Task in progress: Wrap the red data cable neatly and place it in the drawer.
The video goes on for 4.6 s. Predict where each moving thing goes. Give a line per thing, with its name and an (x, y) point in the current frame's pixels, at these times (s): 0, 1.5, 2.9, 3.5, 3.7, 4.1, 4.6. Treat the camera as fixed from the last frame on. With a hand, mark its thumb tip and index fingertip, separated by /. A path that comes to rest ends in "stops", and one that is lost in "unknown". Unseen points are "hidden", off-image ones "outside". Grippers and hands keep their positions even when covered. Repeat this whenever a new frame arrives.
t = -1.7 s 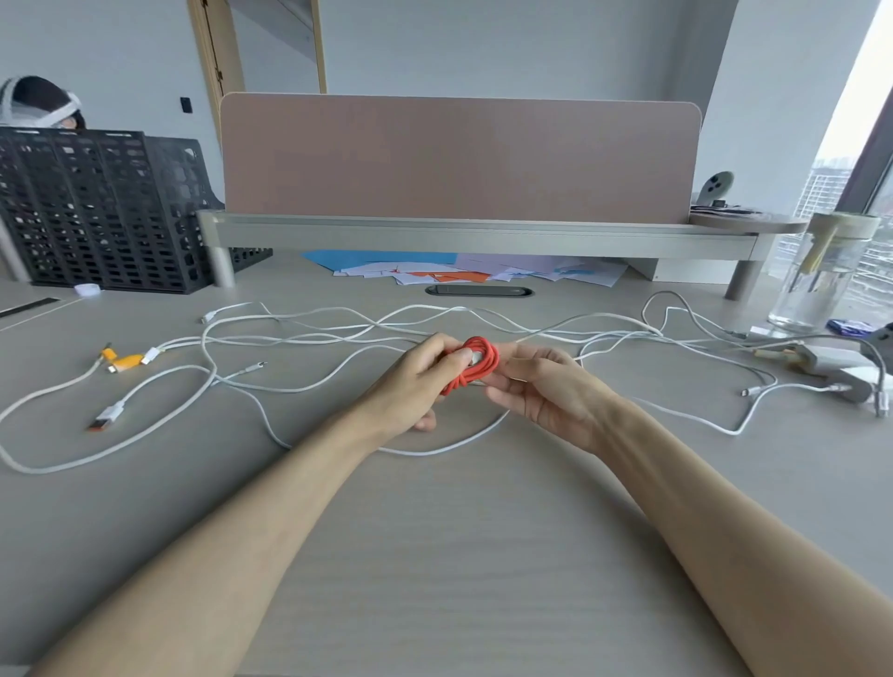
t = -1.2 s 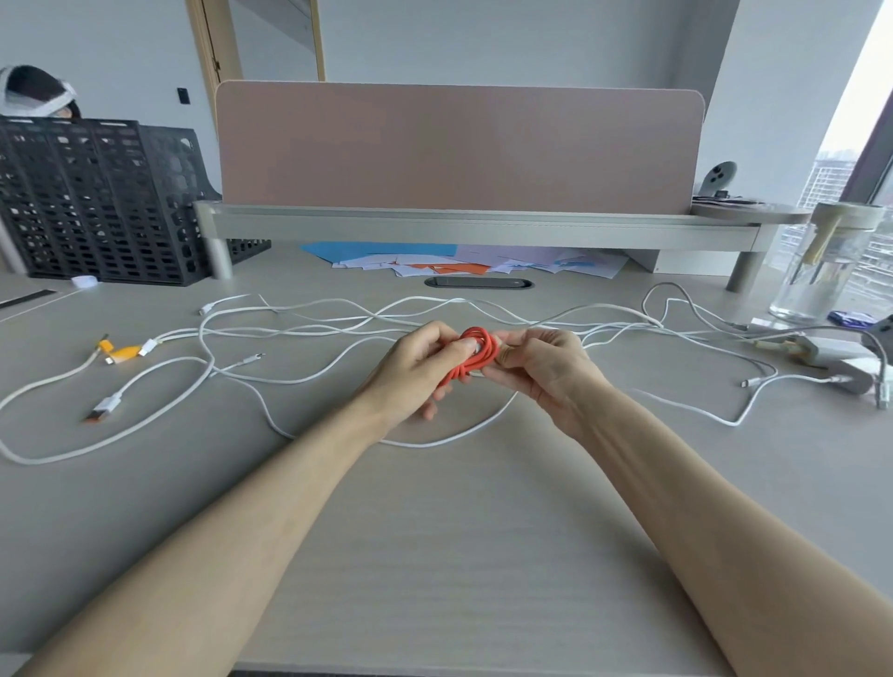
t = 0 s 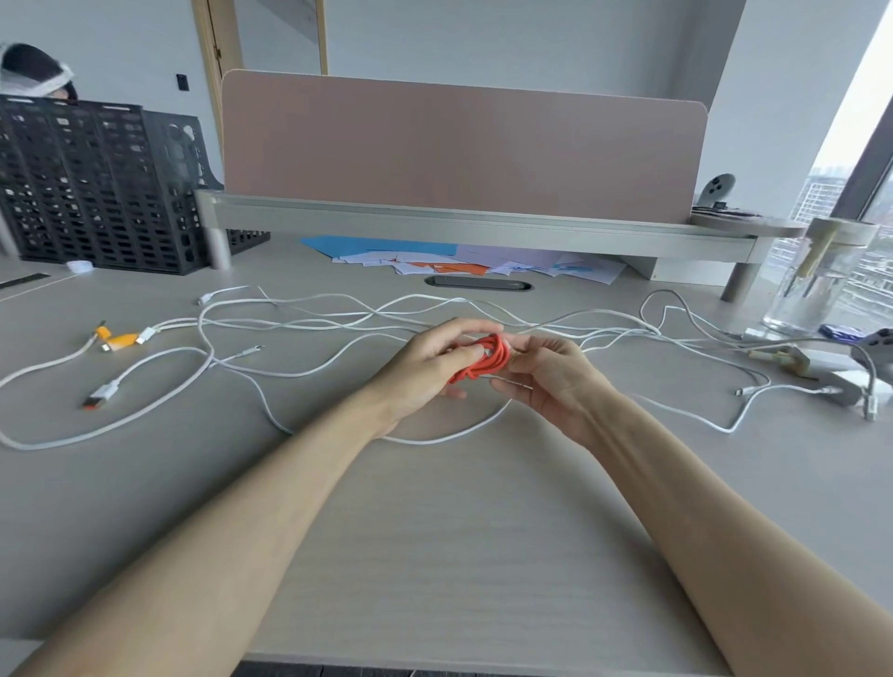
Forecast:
red data cable: (486, 356) (449, 342) (627, 390) outside outside outside outside
left hand: (484, 348)/(504, 328) (473, 333)/(455, 360) (612, 385)/(620, 387) outside outside outside outside
right hand: (498, 369)/(481, 348) (474, 349)/(510, 338) (671, 359)/(667, 339) outside outside outside outside

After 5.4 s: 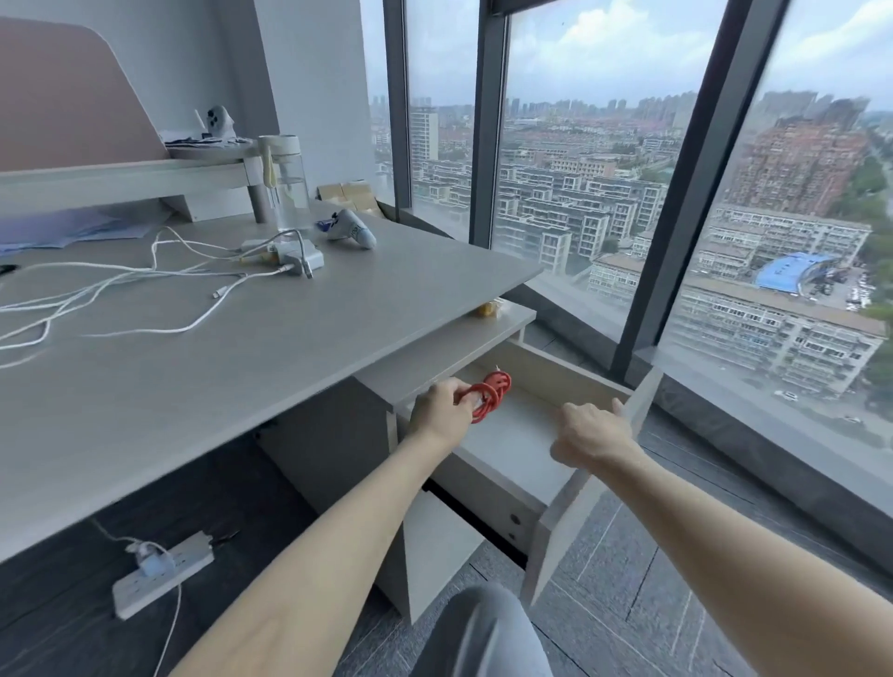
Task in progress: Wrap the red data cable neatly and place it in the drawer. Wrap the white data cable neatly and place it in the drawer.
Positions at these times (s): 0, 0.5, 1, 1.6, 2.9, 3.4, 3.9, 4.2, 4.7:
red data cable: (486, 394) (491, 412) (472, 417) (475, 421) hidden hidden hidden hidden hidden
grey cabinet drawer: (544, 454) (575, 473) (575, 473) (575, 473) hidden hidden hidden hidden hidden
left hand: (474, 388)/(473, 389) (475, 406)/(473, 411) (456, 417)/(451, 410) (450, 416)/(453, 401) outside outside outside outside outside
right hand: (576, 444)/(570, 442) (626, 469)/(638, 481) (596, 455)/(598, 461) (582, 451)/(578, 460) (96, 341)/(101, 319) (85, 339)/(68, 309) (1, 334)/(11, 319) (36, 325)/(26, 318) outside

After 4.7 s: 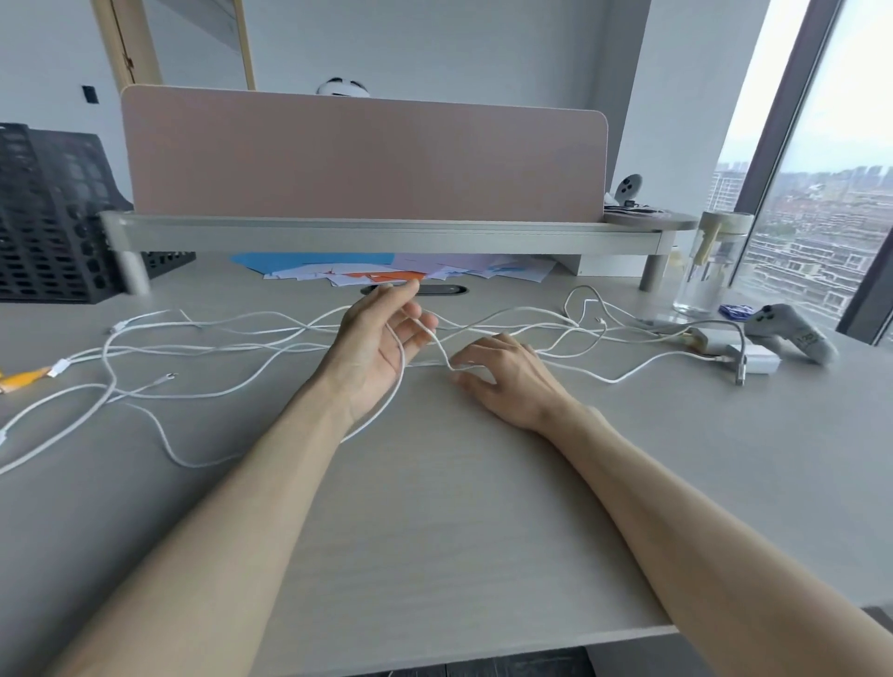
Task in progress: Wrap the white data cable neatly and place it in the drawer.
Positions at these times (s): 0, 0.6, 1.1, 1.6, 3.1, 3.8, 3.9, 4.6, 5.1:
white data cable: (400, 349) (408, 365) (395, 364) (400, 369) (435, 342) (446, 346) (452, 351) (474, 358) (473, 351)
left hand: (417, 286)/(406, 299) (415, 366)/(409, 359) (360, 370)/(369, 362) (371, 360)/(380, 362) (430, 350)/(430, 357) (440, 346)/(428, 360) (447, 352)/(443, 359) (475, 365)/(472, 384) (470, 356)/(461, 384)
right hand: (457, 376)/(450, 360) (465, 383)/(446, 378) (495, 365)/(482, 363) (531, 351)/(510, 343) (487, 280)/(484, 282) (485, 299)/(465, 281) (477, 309)/(459, 289) (474, 292)/(445, 282) (495, 275)/(478, 256)

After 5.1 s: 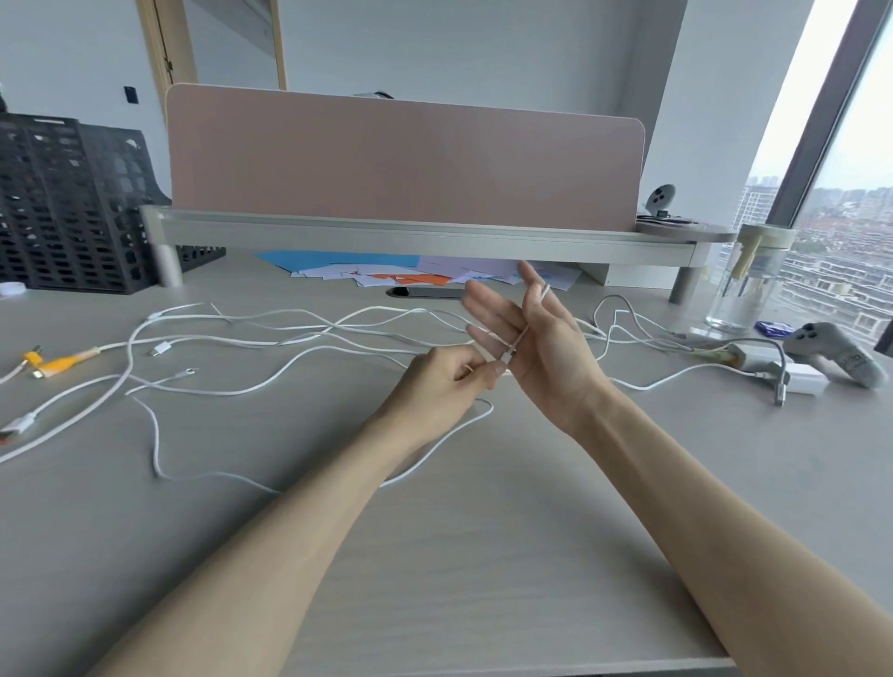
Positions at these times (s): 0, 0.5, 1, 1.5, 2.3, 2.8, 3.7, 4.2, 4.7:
white data cable: (508, 356) (486, 378) (467, 369) (465, 369) (463, 381) (518, 336) (512, 333) (507, 336) (519, 365)
left hand: (502, 361)/(492, 390) (484, 356)/(446, 363) (462, 337)/(443, 357) (464, 343)/(473, 358) (457, 339)/(467, 346) (491, 361)/(481, 373) (471, 353)/(467, 376) (498, 362)/(495, 349) (509, 379)/(498, 390)
right hand: (532, 280)/(513, 260) (491, 337)/(471, 344) (475, 312)/(490, 395) (467, 342)/(490, 368) (464, 328)/(439, 377) (565, 295)/(534, 306) (498, 325)/(474, 320) (493, 319)/(480, 336) (545, 277)/(560, 331)

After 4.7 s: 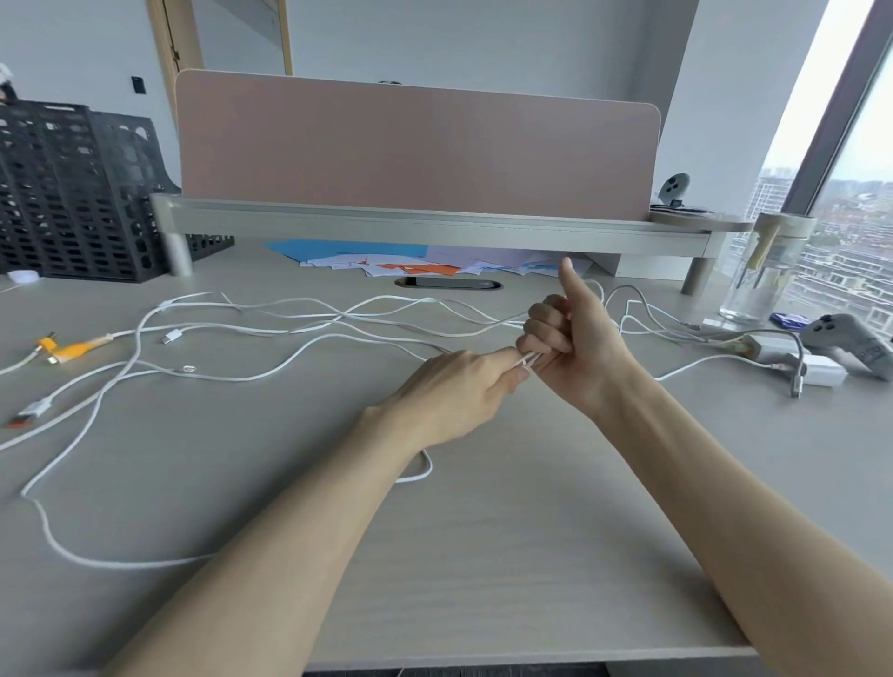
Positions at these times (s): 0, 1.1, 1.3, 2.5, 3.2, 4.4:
white data cable: (533, 355) (517, 333) (498, 357) (531, 323) (536, 326) (509, 361)
left hand: (523, 368)/(511, 379) (485, 332)/(461, 365) (471, 306)/(457, 345) (491, 325)/(489, 333) (515, 349)/(493, 345) (488, 329)/(450, 338)
right hand: (560, 265)/(575, 320) (508, 322)/(528, 375) (482, 332)/(511, 398) (488, 294)/(513, 352) (544, 272)/(515, 310) (467, 382)/(504, 407)

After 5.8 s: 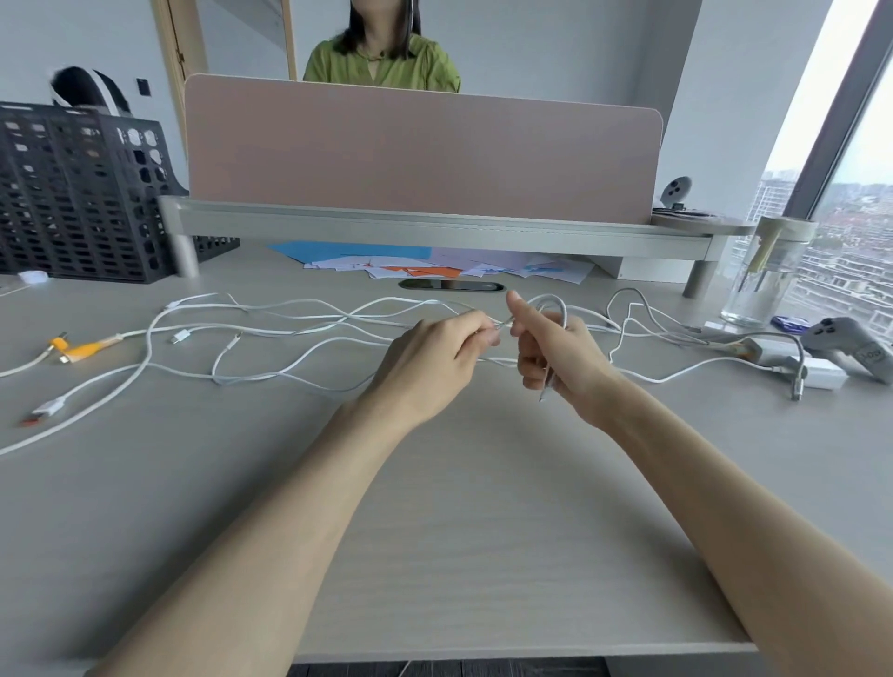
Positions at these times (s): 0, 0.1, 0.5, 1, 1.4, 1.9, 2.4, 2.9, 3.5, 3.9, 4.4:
white data cable: (551, 324) (558, 317) (541, 326) (588, 306) (519, 366) (525, 346) (532, 346) (546, 331) (599, 302) (535, 330) (512, 358)
left hand: (488, 327)/(490, 339) (495, 337)/(494, 350) (501, 341)/(500, 350) (518, 379)/(503, 387) (484, 353)/(471, 358) (475, 325)/(487, 339) (464, 305)/(484, 314) (508, 363)/(514, 366) (531, 372)/(533, 396) (513, 348)/(506, 361) (509, 332)/(500, 339)
right hand: (506, 295)/(517, 337) (515, 291)/(508, 326) (504, 302)/(497, 336) (560, 272)/(564, 311) (485, 333)/(509, 403) (479, 336)/(525, 372) (511, 293)/(496, 356) (562, 274)/(520, 302) (577, 263)/(590, 317) (550, 278)/(531, 348) (509, 311)/(505, 383)

